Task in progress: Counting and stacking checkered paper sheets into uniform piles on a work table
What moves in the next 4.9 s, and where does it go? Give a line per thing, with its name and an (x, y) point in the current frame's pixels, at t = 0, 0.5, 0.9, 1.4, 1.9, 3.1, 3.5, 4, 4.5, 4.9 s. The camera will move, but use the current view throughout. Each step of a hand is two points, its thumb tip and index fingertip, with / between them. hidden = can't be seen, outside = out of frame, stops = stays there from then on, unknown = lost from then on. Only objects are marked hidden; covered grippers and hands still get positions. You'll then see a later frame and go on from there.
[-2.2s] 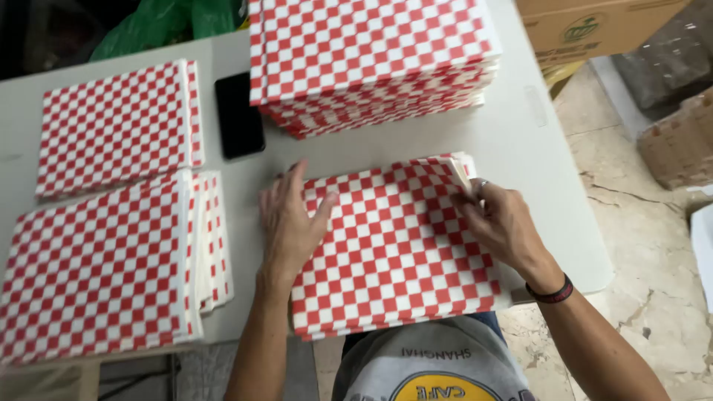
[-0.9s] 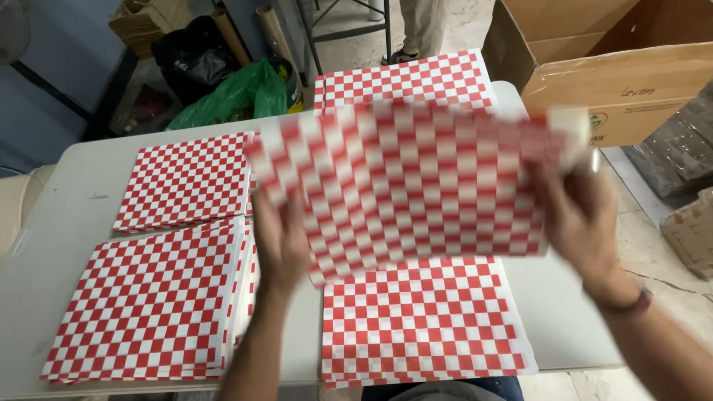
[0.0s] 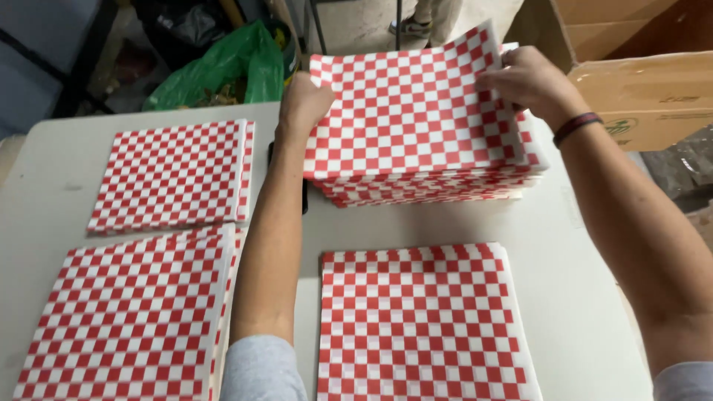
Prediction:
bundle of red checkered paper sheets: (128, 321) (128, 321) (128, 321) (128, 321) (128, 321) (129, 335) (133, 324) (188, 304) (198, 294) (383, 312)
left hand: (325, 94)/(320, 101) (331, 97)/(314, 104) (327, 92)/(315, 96) (325, 99)/(327, 96) (129, 279)/(113, 261) (54, 352)/(31, 349) (40, 353)/(34, 347) (86, 334)/(72, 326) (78, 339)/(37, 326) (264, 350)/(277, 316)
right hand: (482, 86)/(490, 88) (527, 97)/(526, 107) (521, 100)/(526, 107) (527, 104)/(525, 111) (515, 230)/(501, 227) (145, 321)/(202, 280) (184, 284)/(196, 277) (215, 280)/(236, 263) (216, 295)/(223, 290) (453, 313)/(443, 304)

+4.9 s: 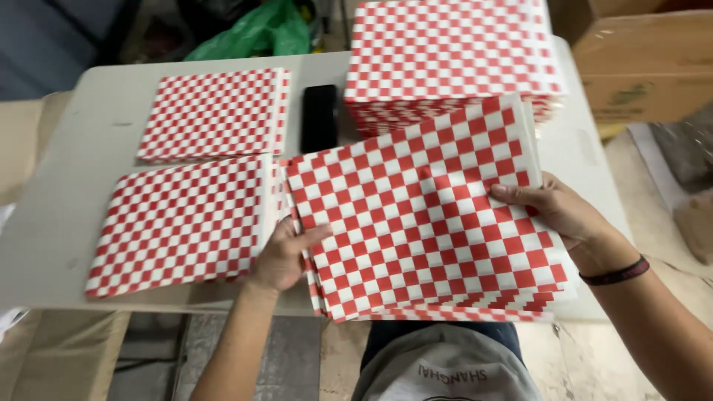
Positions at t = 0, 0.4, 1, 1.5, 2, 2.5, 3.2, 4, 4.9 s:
bundle of red checkered paper sheets: (423, 209) (476, 210) (467, 235) (489, 167) (472, 196) (502, 158) (653, 310) (665, 285) (522, 247)
single red checkered paper sheet: hidden hidden hidden (457, 233) (457, 233) (457, 233) (438, 217) (440, 247) (449, 289)
left hand: (323, 227)/(330, 208) (384, 222)/(383, 214) (392, 226)/(385, 206) (389, 186)/(379, 170) (397, 218)/(389, 197) (417, 186)/(412, 154) (447, 190)/(432, 153) (446, 211)/(435, 180) (454, 217)/(450, 215)
right hand: (492, 191)/(482, 190) (564, 229)/(566, 202) (548, 228)/(539, 214) (579, 198)/(604, 158) (541, 214)/(543, 181) (581, 188)/(590, 158) outside outside (585, 230)/(573, 237)

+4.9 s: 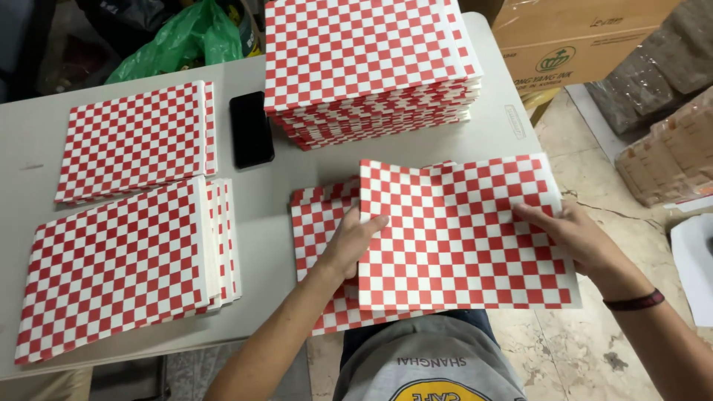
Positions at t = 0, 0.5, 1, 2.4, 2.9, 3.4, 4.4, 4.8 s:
bundle of red checkered paper sheets: (462, 234) (426, 199) (418, 249) hidden hidden (86, 218) (103, 218) (191, 201)
single red checkered paper sheet: hidden (488, 103) (411, 196) (395, 246) (388, 244) (375, 261) (394, 267) (394, 267)
left hand: (390, 216)/(390, 213) (311, 240)/(313, 217) (311, 280)/(313, 260) unknown
right hand: (516, 209)/(508, 216) (527, 212)/(524, 190) (508, 245)/(500, 234) (457, 219)/(478, 180) (411, 279)/(401, 244) (385, 306)/(374, 255) (289, 347)/(285, 309) (468, 147)/(383, 134)

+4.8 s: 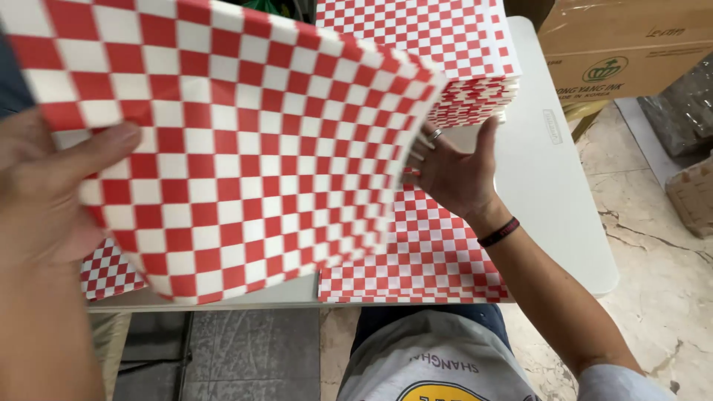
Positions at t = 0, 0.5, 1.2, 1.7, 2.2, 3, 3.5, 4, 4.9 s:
bundle of red checkered paper sheets: (239, 150) (427, 202) (432, 223) (420, 229) (423, 231) (422, 240) (424, 251) (421, 231) (424, 247)
left hand: (147, 126)/(126, 68) (350, 188)/(345, 175) (369, 215)/(386, 201) (365, 220)/(361, 211) (363, 225)/(361, 215) (365, 220)/(360, 207) (367, 229)/(367, 204) (357, 205)/(351, 200) (369, 224)/(380, 192)
right hand: (497, 127)/(415, 114) (491, 185)/(484, 189) (496, 217)/(496, 211) (487, 220)/(467, 190) (473, 185)/(484, 199) (466, 187)/(476, 192) (470, 197)/(472, 189) (477, 179)/(475, 174) (459, 186)/(452, 167)

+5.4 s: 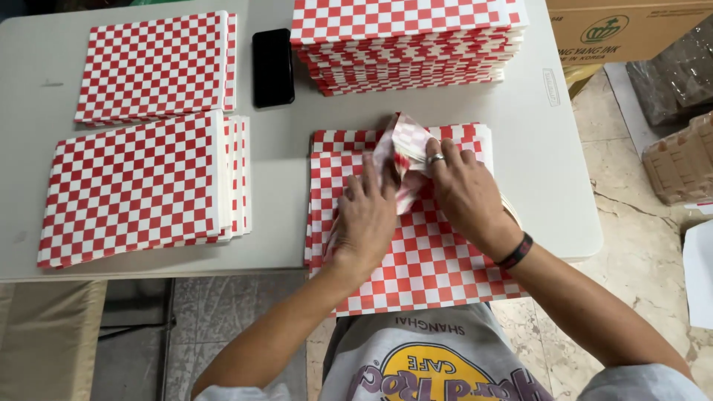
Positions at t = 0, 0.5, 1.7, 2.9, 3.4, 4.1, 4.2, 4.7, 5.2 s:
bundle of red checkered paper sheets: (414, 223) (419, 214) (413, 220) (427, 153) (408, 172) (415, 199) (414, 206) (421, 213) (418, 205)
left hand: (379, 203)/(386, 169) (359, 185)/(353, 176) (345, 170)/(344, 170) (313, 178)/(309, 166) (324, 173)/(310, 145) (350, 183)/(345, 174) (349, 184)/(343, 173) (354, 204)/(378, 167) (343, 171)/(341, 164)
right hand: (444, 177)/(434, 146) (455, 144)/(473, 142) (458, 151)/(466, 154) (532, 153)/(538, 144) (496, 155)/(499, 148) (460, 154)/(471, 167) (460, 148)/(474, 166) (460, 161)/(466, 165) (459, 133)/(467, 145)

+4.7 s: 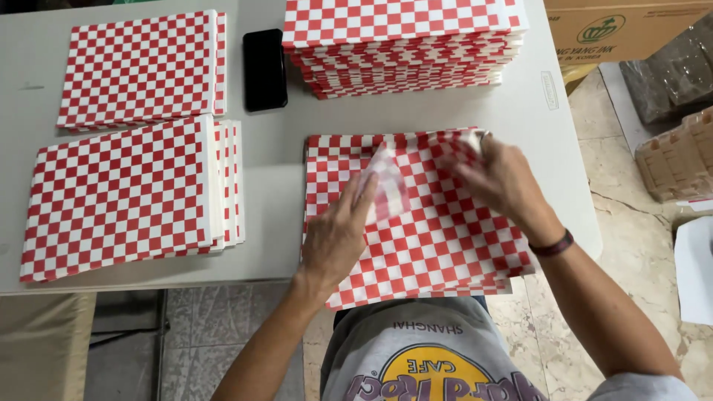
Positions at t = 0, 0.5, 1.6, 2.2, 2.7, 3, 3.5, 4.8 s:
left hand: (351, 212)/(376, 174) (339, 178)/(337, 170) (348, 169)/(345, 170) (345, 171)/(341, 170) (345, 172)/(342, 173) (348, 173)/(342, 172) (355, 196)/(349, 175) (358, 186)/(362, 161)
right hand: (460, 166)/(466, 170) (459, 137)/(466, 148) (464, 123)/(470, 146) (474, 123)/(486, 162) (460, 143)/(468, 153) (464, 143)/(469, 148) (472, 169)/(476, 173) (460, 165)/(468, 158)

